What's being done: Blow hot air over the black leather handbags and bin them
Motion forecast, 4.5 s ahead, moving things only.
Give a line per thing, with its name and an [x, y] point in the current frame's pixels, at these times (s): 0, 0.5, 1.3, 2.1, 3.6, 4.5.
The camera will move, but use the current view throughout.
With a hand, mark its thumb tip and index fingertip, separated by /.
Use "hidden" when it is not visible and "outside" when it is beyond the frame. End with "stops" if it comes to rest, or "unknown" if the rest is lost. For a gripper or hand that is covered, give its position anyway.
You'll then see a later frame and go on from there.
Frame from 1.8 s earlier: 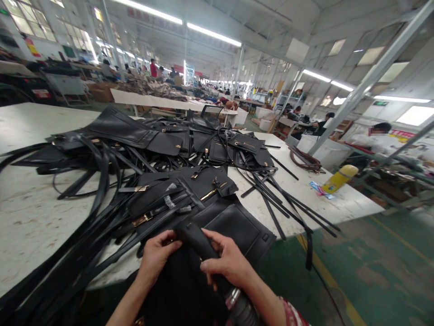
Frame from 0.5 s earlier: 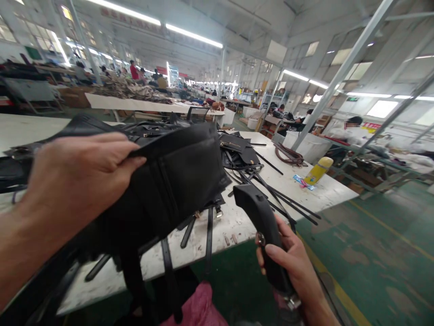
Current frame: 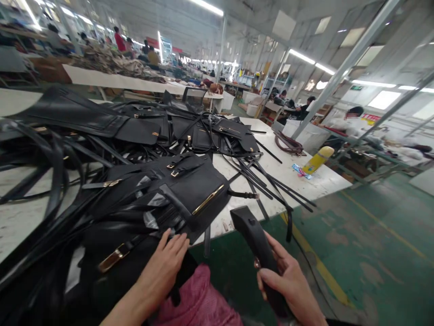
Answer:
black hot air blower with hose: [261, 254] [221, 260] [256, 221] [213, 178] [197, 236] [237, 222]
black leather handbag with gold buckles: [149, 222] [158, 230] [156, 224] [167, 233] [203, 228] [66, 136]
black leather handbag with gold buckles: [139, 172] [139, 172] [139, 172] [139, 172] [139, 172] [158, 196]
left hand: [178, 250]/[190, 240] [170, 254]/[177, 237] [200, 233]/[205, 216] [212, 241]/[217, 220] [167, 248]/[173, 244] [160, 194]/[163, 178]
right hand: [263, 269]/[265, 233] [223, 279]/[213, 243] [256, 223]/[254, 209] [209, 177]/[208, 172] [210, 255]/[203, 227] [236, 248]/[237, 219]

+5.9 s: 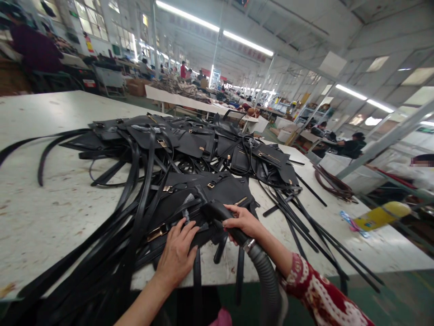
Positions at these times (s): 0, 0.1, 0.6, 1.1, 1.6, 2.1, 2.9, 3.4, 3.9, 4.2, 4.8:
black hot air blower with hose: [225, 219] [220, 212] [240, 198] [297, 247] [270, 235] [277, 240] [287, 240] [275, 247] [263, 237] [220, 217] [219, 213]
black leather handbag with gold buckles: [186, 217] [186, 216] [184, 231] [187, 226] [190, 221] [190, 221] [174, 227] [161, 249] [168, 259] [171, 265] [170, 268]
left hand: [192, 245]/[200, 229] [191, 245]/[199, 229] [194, 252]/[194, 238] [238, 249]/[244, 226] [229, 244]/[236, 228] [231, 250]/[243, 233] [196, 243]/[201, 237] [183, 262]/[189, 249] [200, 249]/[202, 227] [202, 257]/[205, 235] [199, 258]/[202, 238]
right hand: [224, 226]/[219, 207] [218, 217]/[216, 201] [237, 202]/[237, 185] [298, 253]/[292, 230] [273, 239]/[266, 223] [281, 247]/[275, 228] [290, 247]/[284, 226] [279, 253]/[271, 233] [263, 245]/[258, 221] [221, 223]/[216, 206] [222, 218]/[221, 202]

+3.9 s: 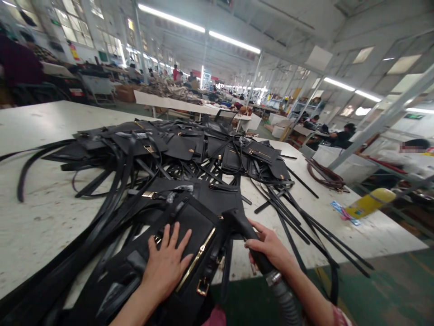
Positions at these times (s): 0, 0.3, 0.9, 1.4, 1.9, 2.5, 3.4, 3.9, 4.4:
black hot air blower with hose: [248, 235] [206, 220] [205, 216] [205, 219] [190, 208] [185, 243] [202, 258] [248, 258] [272, 275]
black leather handbag with gold buckles: [156, 267] [159, 272] [157, 276] [169, 272] [168, 269] [159, 281] [158, 299] [175, 276] [193, 291]
left hand: [189, 253]/[190, 231] [191, 262]/[193, 239] [187, 263]/[191, 242] [174, 216]/[170, 201] [171, 220]/[164, 202] [167, 234]/[172, 215] [167, 249]/[177, 226] [181, 225]/[196, 201] [199, 246]/[210, 228]
right hand: [247, 244]/[245, 220] [206, 225]/[203, 208] [206, 221]/[208, 204] [204, 229]/[208, 210] [184, 214]/[191, 196] [183, 262]/[189, 228] [193, 273]/[203, 229] [246, 290]/[252, 236] [272, 303]/[271, 249]

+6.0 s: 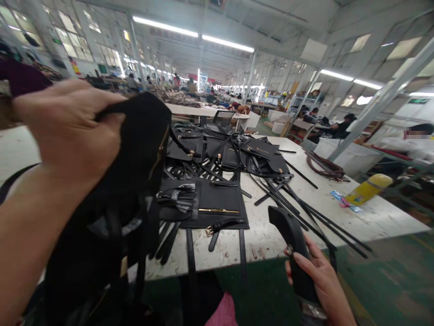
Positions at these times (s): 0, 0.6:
black hot air blower with hose: [294, 249] [274, 265]
black leather handbag with gold buckles: [112, 199] [165, 240]
left hand: [131, 119]/[129, 98] [213, 263]/[228, 249]
right hand: [295, 252]/[298, 233] [276, 276]/[275, 246]

